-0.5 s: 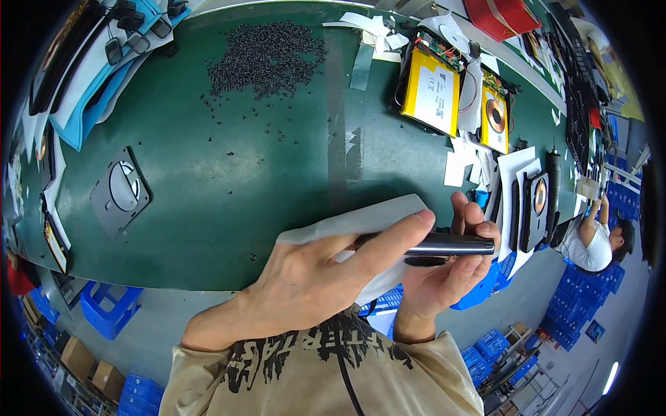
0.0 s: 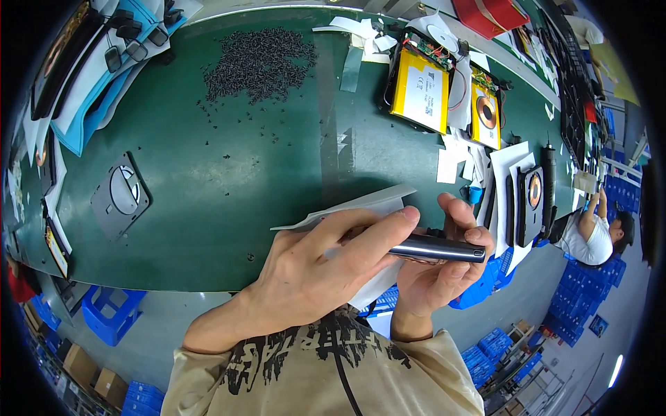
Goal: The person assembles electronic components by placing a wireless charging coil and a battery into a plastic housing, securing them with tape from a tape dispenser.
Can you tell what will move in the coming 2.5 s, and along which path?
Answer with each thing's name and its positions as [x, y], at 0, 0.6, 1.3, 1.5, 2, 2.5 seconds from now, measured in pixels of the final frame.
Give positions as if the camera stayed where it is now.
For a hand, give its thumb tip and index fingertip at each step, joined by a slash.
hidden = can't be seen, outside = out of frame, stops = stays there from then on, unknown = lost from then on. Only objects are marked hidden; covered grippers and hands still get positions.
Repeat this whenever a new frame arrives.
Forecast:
black power bank housing: [416, 246] [400, 255] [380, 269] [371, 262] [375, 248] [385, 250]
white paper wrapping sheet: [359, 208] [364, 224] [348, 198] stops
left hand: [384, 259]/[393, 210] [379, 273]/[379, 236] [363, 295]/[350, 203] [356, 296]/[368, 233] [347, 268]/[361, 235] [358, 268]/[368, 241]
right hand: [460, 281]/[464, 232] [460, 272]/[482, 195] [417, 280]/[428, 252] [390, 277]/[407, 249] [376, 258]/[410, 220] [363, 265]/[399, 239]

